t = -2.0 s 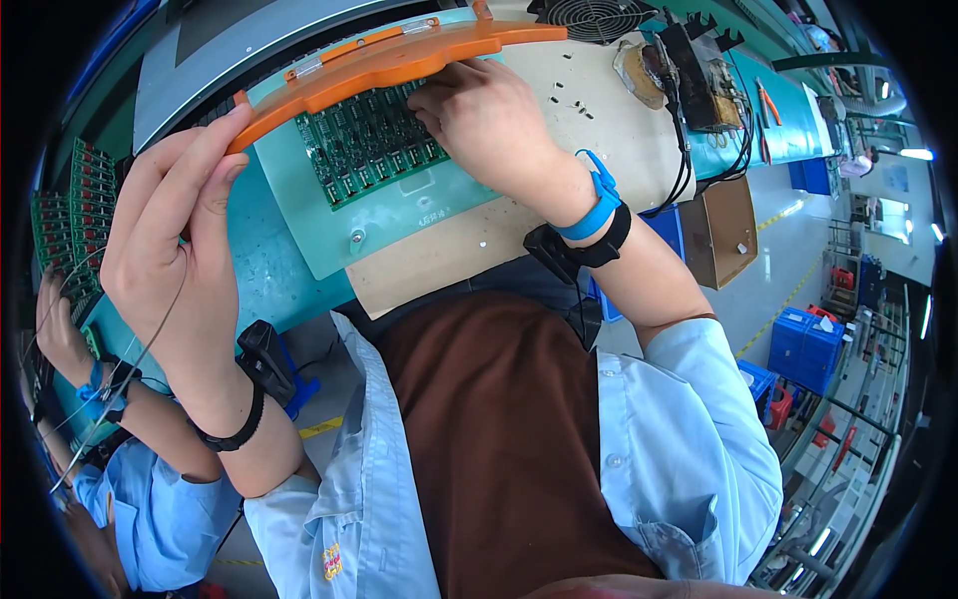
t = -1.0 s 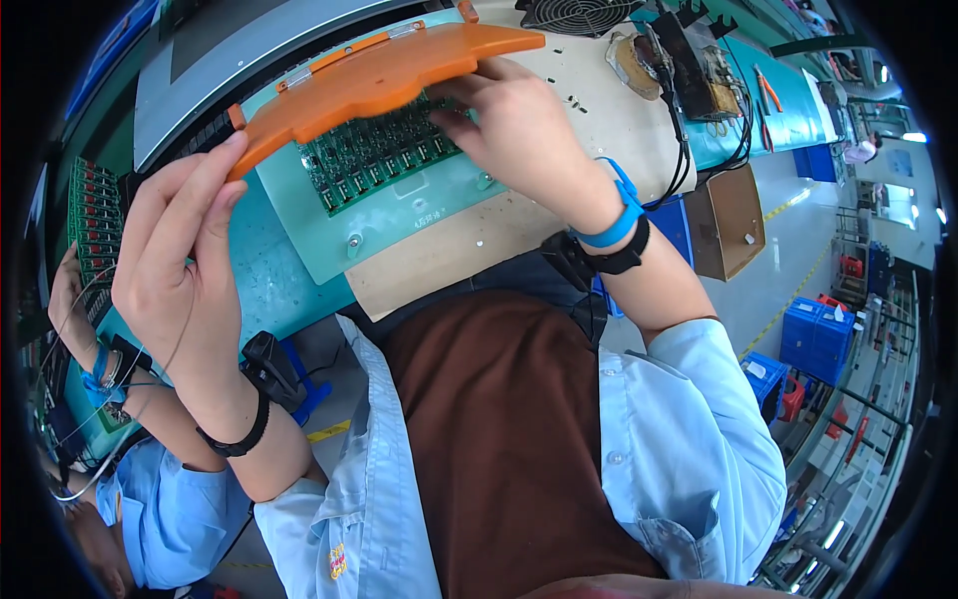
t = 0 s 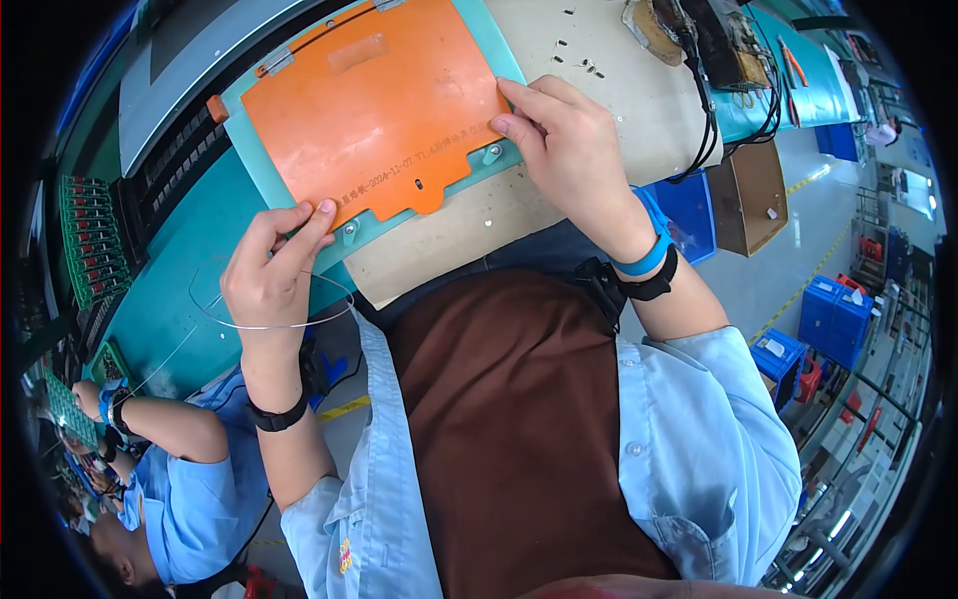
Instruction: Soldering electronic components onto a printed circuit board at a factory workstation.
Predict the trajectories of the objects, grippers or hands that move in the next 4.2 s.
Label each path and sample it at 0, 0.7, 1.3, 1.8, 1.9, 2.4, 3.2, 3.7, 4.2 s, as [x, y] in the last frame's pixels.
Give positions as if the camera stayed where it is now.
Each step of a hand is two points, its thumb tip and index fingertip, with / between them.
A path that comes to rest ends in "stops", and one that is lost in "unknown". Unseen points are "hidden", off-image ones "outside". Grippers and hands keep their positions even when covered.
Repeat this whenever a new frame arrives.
thin silver solder wire: [262, 326] [187, 344] [195, 341] [197, 348] [199, 349] hidden hidden [193, 342] [190, 344]
left hand: [323, 230]/[329, 202] [223, 190]/[219, 152] stops
right hand: [502, 118]/[502, 87] [491, 56]/[463, 55] [399, 82]/[407, 70] [435, 63]/[437, 51] [426, 67]/[431, 49] [425, 72]/[427, 54] [405, 79]/[415, 71] [452, 57]/[447, 37] [461, 61]/[452, 37]

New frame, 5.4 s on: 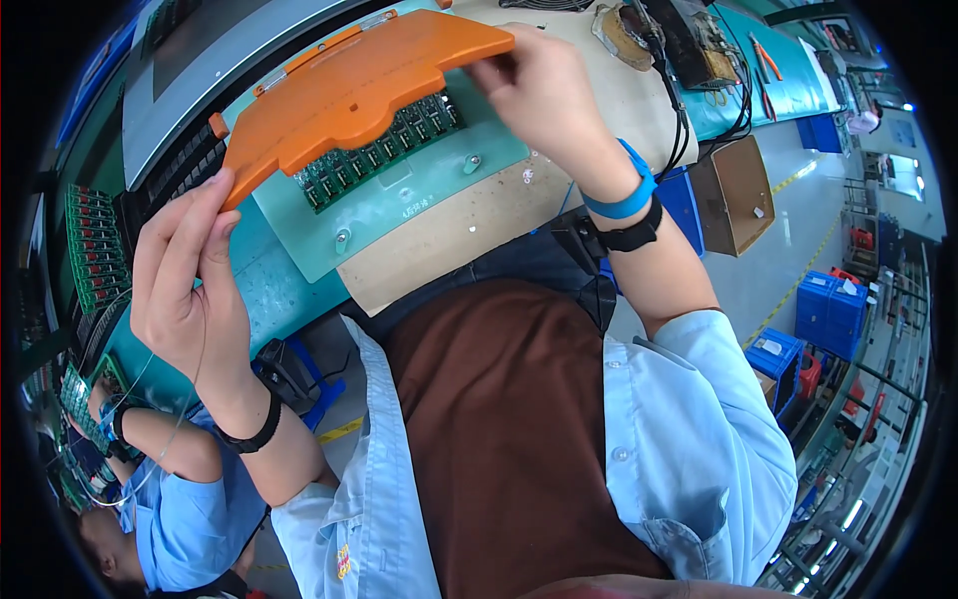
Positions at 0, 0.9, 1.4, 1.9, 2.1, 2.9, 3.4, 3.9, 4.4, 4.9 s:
green soldering jig with orange hinged lid: [367, 138] [360, 137] [364, 128] [351, 118] [376, 103] [361, 101] [350, 123] [361, 128] [359, 127] [418, 175]
thin silver solder wire: [201, 352] [254, 340] [311, 117] [268, 240] [260, 277] [255, 297] [210, 246] [162, 178] [136, 293] [181, 551]
left hand: [228, 204]/[223, 171] [318, 243]/[323, 228] [414, 207]/[408, 167] [422, 204]/[420, 163] [370, 200]/[359, 163] [331, 200]/[323, 164] [307, 211]/[306, 178] [310, 218]/[261, 165] [290, 184]/[247, 161] [370, 340]/[368, 319]
right hand: [472, 63]/[463, 49] [474, 131]/[473, 93] [480, 139]/[485, 107] [459, 140]/[448, 129] [483, 137]/[473, 114] [362, 198]/[353, 186] [339, 210]/[322, 202] [473, 161]/[466, 122] [472, 131]/[478, 75] [575, 171]/[482, 87]

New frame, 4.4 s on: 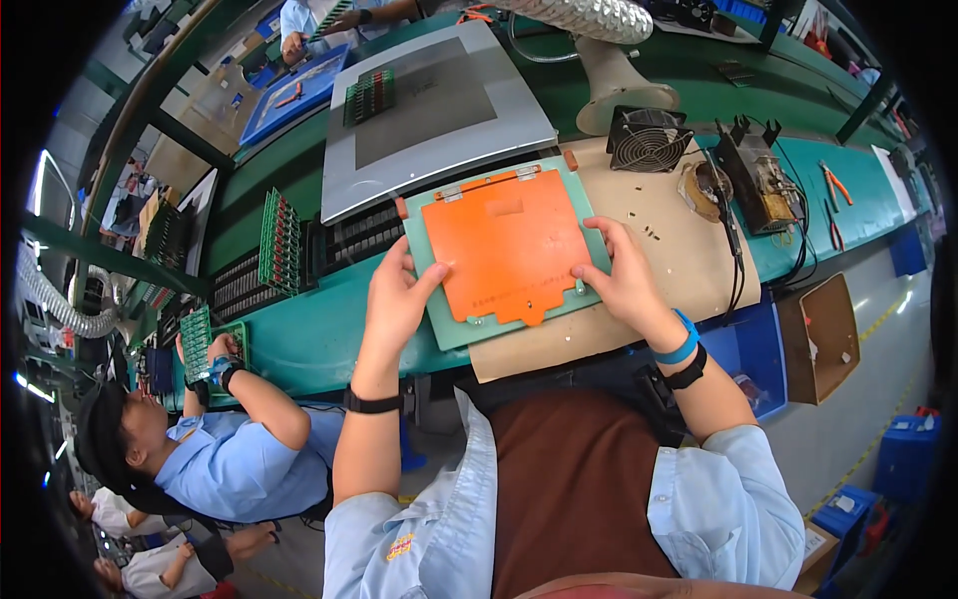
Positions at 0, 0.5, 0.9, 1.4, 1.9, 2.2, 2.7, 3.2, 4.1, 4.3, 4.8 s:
green soldering jig with orange hinged lid: [506, 247] [530, 279] [542, 272] [526, 256] [530, 257] [528, 256] stops
thin silver solder wire: [340, 285] [306, 406] [357, 473] [392, 229] [413, 232] [414, 261] [407, 343] [491, 303] [476, 331] [467, 317] [458, 304]
left hand: [451, 271]/[422, 244] [486, 355]/[492, 334] [520, 374]/[526, 332] [461, 321]/[439, 278] [476, 316]/[453, 274] [464, 315]/[440, 269] [523, 333]/[517, 284] [482, 325]/[414, 236] [483, 325]/[481, 319] [424, 319]/[413, 320] [405, 304]/[404, 298]
right hand: [583, 268]/[592, 225] [612, 291]/[575, 240] [631, 266]/[592, 245] [597, 241]/[577, 217] [594, 240]/[586, 205] [605, 243]/[602, 205] [615, 351]/[592, 352] [677, 297]/[665, 322] [573, 332]/[573, 338] [576, 320]/[574, 324] [589, 315]/[590, 322]

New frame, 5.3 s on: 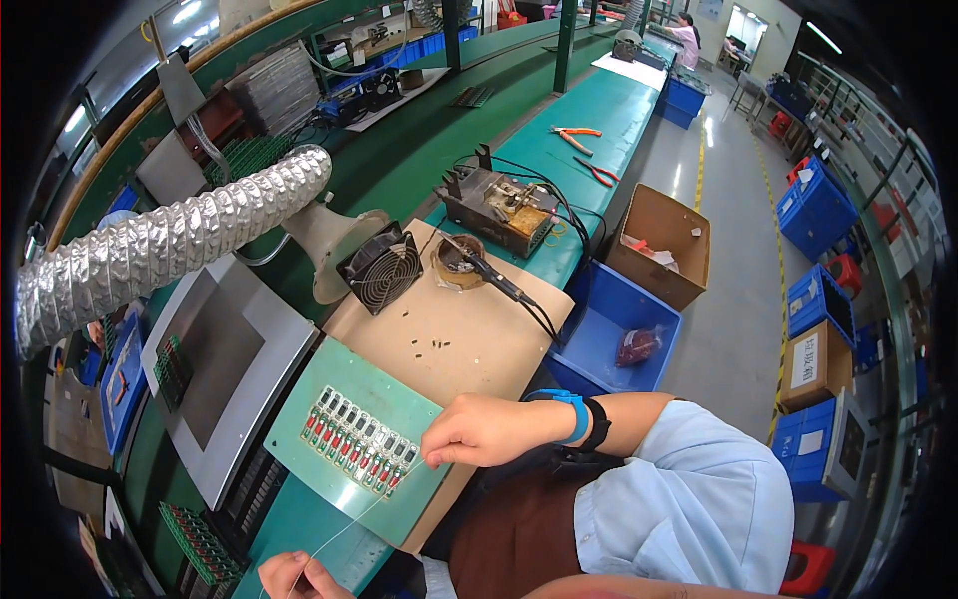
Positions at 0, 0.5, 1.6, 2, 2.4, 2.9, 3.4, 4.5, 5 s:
thin silver solder wire: [332, 536] [329, 538] [374, 537] [399, 548] [389, 548] [380, 543] [353, 543] [351, 552] [359, 555]
left hand: [309, 559]/[303, 558] [298, 554]/[292, 552] [379, 515]/[367, 505] [410, 505]/[401, 498] [396, 506]/[389, 505] [379, 516]/[372, 515] [363, 535]/[354, 530] [397, 591]/[391, 592] [401, 567]/[395, 568]
right hand: [432, 463]/[437, 463] [434, 462]/[440, 463] [430, 457]/[437, 465] [426, 490]/[430, 490] [426, 478]/[429, 480] [429, 474]/[434, 482] [418, 469]/[430, 475] [435, 436]/[446, 436] [463, 467]/[469, 469]

